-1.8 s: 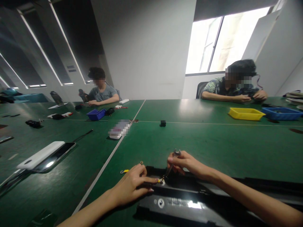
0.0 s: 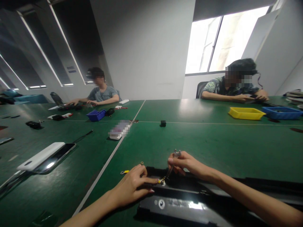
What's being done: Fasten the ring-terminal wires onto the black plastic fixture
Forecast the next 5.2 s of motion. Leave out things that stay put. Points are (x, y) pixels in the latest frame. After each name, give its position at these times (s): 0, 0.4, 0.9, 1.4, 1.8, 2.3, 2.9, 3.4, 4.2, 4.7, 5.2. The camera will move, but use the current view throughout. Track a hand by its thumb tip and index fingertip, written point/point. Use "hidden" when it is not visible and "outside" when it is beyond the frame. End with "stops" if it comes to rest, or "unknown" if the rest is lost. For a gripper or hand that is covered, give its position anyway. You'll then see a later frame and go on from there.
small silver open-end wrench: (171, 166) (172, 166) (181, 162) (183, 155) (180, 144) (175, 152) (174, 164) (176, 166) (176, 163) (178, 163) (175, 164)
right hand: (168, 160)/(171, 169) (168, 158)/(171, 168) (174, 148)/(181, 159) (179, 143)/(178, 154) (177, 145)/(174, 142) (174, 153)/(169, 152) (175, 165)/(168, 165) (176, 171)/(169, 163) (177, 147)/(172, 155) (175, 149)/(178, 159) (172, 153)/(173, 163)

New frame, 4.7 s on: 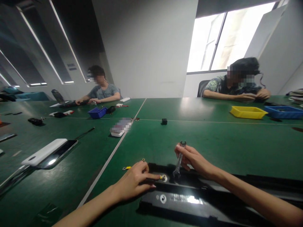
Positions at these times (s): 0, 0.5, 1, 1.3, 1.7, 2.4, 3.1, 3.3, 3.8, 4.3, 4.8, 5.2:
small silver open-end wrench: (180, 160) (177, 160) (175, 162) (173, 164) (173, 165) (176, 167) (175, 167) (174, 166) (176, 166) (177, 168) (175, 167) (175, 166)
right hand: (177, 146)/(179, 156) (175, 149)/(175, 160) (172, 155)/(178, 164) (172, 157)/(176, 165) (172, 161)/(175, 167) (171, 165)/(175, 172) (171, 163)/(173, 167) (170, 162)/(173, 164) (170, 164)/(174, 169) (170, 168)/(174, 173) (170, 167)/(173, 170) (171, 167)/(173, 168)

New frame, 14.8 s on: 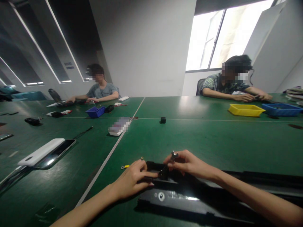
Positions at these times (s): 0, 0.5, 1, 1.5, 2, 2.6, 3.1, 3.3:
right hand: (169, 166)/(162, 164) (168, 166)/(162, 165) (168, 164)/(165, 166) (167, 162)/(168, 164) (168, 167)/(169, 169) (168, 166)/(167, 166) (168, 169)/(169, 171) (168, 168)/(169, 170)

